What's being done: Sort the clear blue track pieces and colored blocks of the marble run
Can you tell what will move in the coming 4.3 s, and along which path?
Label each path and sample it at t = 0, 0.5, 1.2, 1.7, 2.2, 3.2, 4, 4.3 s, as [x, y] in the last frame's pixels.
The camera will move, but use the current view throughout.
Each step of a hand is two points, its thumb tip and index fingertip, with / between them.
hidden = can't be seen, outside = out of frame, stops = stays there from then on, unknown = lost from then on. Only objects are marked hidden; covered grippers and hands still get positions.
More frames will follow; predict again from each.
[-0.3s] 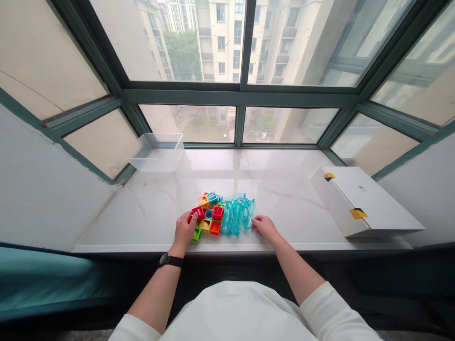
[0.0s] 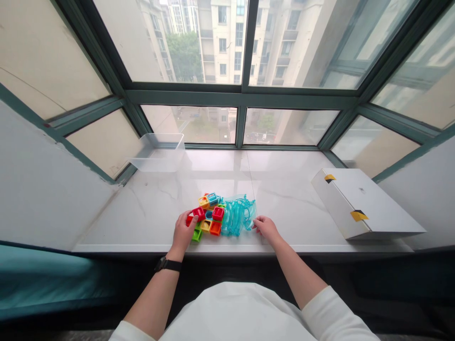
left hand: [195, 216]/[193, 212] [237, 235]/[243, 226] [245, 235]/[248, 227] [246, 236]/[251, 225] [251, 235]/[249, 224] [245, 224]/[246, 227] [246, 210]/[242, 202] [246, 211]/[243, 217]
right hand: [253, 221]/[254, 224] [255, 223]/[255, 226] [257, 223]/[258, 225] [256, 221]/[256, 223] [259, 216]/[261, 217] [251, 228]/[248, 225] [252, 232]/[249, 227] [254, 230]/[251, 227]

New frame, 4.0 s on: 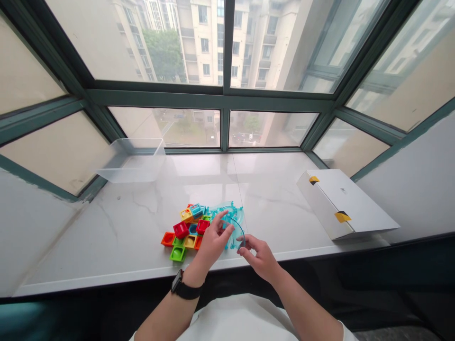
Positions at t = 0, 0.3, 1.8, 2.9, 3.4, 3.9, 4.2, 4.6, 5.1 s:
clear blue curved track piece: [235, 230] [238, 232] [266, 198] stops
left hand: [232, 225]/[229, 214] [233, 225]/[230, 231] [217, 237]/[219, 235] [215, 240]/[216, 238] [213, 245]/[214, 242] [234, 247]/[241, 234] [231, 240]/[238, 231] [237, 242]/[240, 231] [239, 228]/[239, 221]
right hand: [241, 249]/[237, 243] [243, 245]/[240, 242] [269, 210]/[265, 209] [264, 215]/[264, 212] [239, 232]/[241, 230] [238, 237]/[239, 230] [243, 238]/[241, 230] [254, 235]/[252, 227] [242, 242]/[238, 228]

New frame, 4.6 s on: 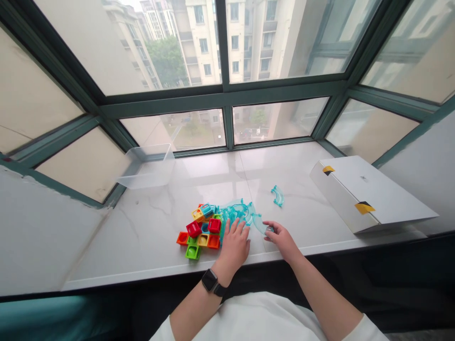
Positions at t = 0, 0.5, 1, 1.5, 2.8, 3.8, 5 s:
clear blue curved track piece: [260, 224] [246, 229] [232, 224] [236, 234] [240, 219] [278, 211] [277, 194]
left hand: [249, 239]/[252, 228] [249, 225]/[249, 218] [241, 227]/[242, 233] [240, 230]/[240, 245] [243, 232]/[246, 232] [272, 247]/[273, 233] [271, 247]/[278, 245]
right hand: [266, 231]/[263, 223] [252, 239]/[247, 226] [246, 242]/[246, 239] [242, 236]/[242, 236] [248, 233]/[248, 217] [283, 227]/[281, 222] [281, 202]/[280, 201]

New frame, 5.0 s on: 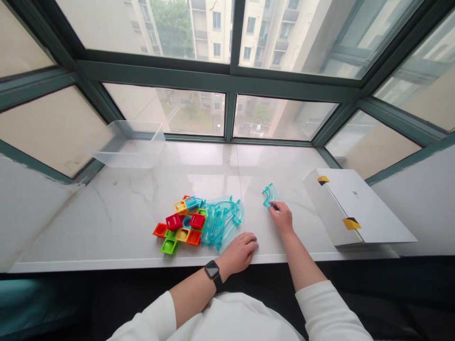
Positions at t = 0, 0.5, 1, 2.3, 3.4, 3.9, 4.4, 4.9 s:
clear blue curved track piece: [268, 198] [268, 199] [269, 200] [261, 207] [265, 203] stops
left hand: [253, 251]/[261, 249] [253, 251]/[260, 250] [253, 251]/[260, 250] [252, 244]/[259, 236] [259, 215]/[260, 204] stops
right hand: [271, 206]/[269, 204] [270, 206]/[269, 204] [269, 206]/[269, 202] [265, 217]/[263, 212] [266, 214]/[262, 211] [266, 214]/[261, 209] [266, 214]/[261, 208] [269, 215]/[268, 206]

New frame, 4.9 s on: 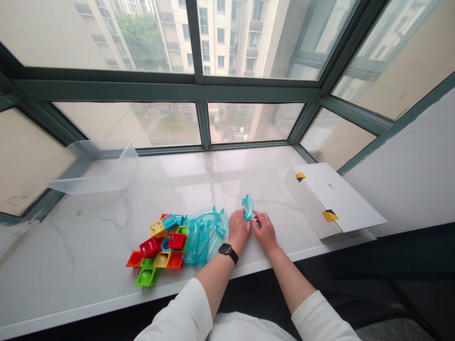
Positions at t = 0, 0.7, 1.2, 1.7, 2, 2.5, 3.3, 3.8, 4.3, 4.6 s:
clear blue curved track piece: hidden hidden hidden hidden hidden [215, 221] [215, 215] [234, 214] [222, 238] [219, 247]
red-orange square block: [134, 260] [134, 260] [134, 260] [134, 260] [134, 260] [134, 260] [134, 260] [134, 260] [117, 258] [117, 258]
pile of clear blue track pieces: [205, 237] [205, 237] [205, 237] [205, 237] [205, 237] [205, 237] [205, 237] [205, 237] [189, 232] [189, 234]
pile of colored blocks: [162, 247] [162, 247] [162, 247] [162, 247] [162, 247] [162, 247] [162, 247] [162, 247] [144, 247] [144, 247]
left hand: [247, 221]/[245, 211] [249, 224]/[245, 209] [266, 314]/[259, 312] outside outside [189, 251]/[191, 246] [219, 265]/[225, 255] [209, 260]/[215, 246] [193, 261]/[200, 242] [198, 263]/[202, 245]
right hand: [254, 220]/[252, 211] [261, 218]/[262, 211] [237, 208]/[233, 206] [223, 182]/[222, 182] [219, 190]/[218, 188] [219, 227]/[211, 226] [219, 225]/[224, 224] [231, 227]/[235, 227] [225, 242]/[229, 241] [222, 238]/[224, 241]

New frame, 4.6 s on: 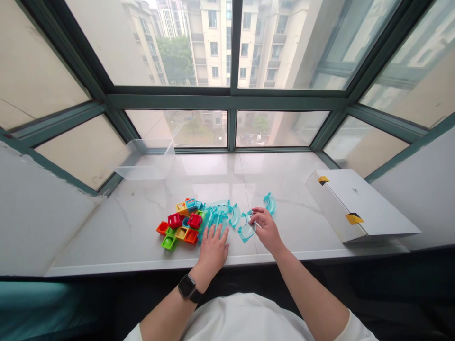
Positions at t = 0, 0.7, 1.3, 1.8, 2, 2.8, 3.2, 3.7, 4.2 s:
clear blue curved track piece: [247, 228] [238, 223] [246, 234] [254, 223] [255, 215] [283, 199] [275, 197] [272, 199] [271, 200]
left hand: [225, 243]/[228, 229] [236, 231]/[235, 235] [246, 239]/[238, 250] [247, 234]/[250, 233] [251, 227]/[252, 226] [269, 216]/[263, 203] [268, 213]/[263, 202] [267, 212]/[265, 204] [266, 210]/[267, 205]
right hand: [249, 221]/[251, 224] [249, 223]/[243, 215] [250, 219]/[248, 221] [263, 222]/[264, 212] [260, 233]/[259, 225] [284, 213]/[281, 209] [275, 209]/[273, 206] stops

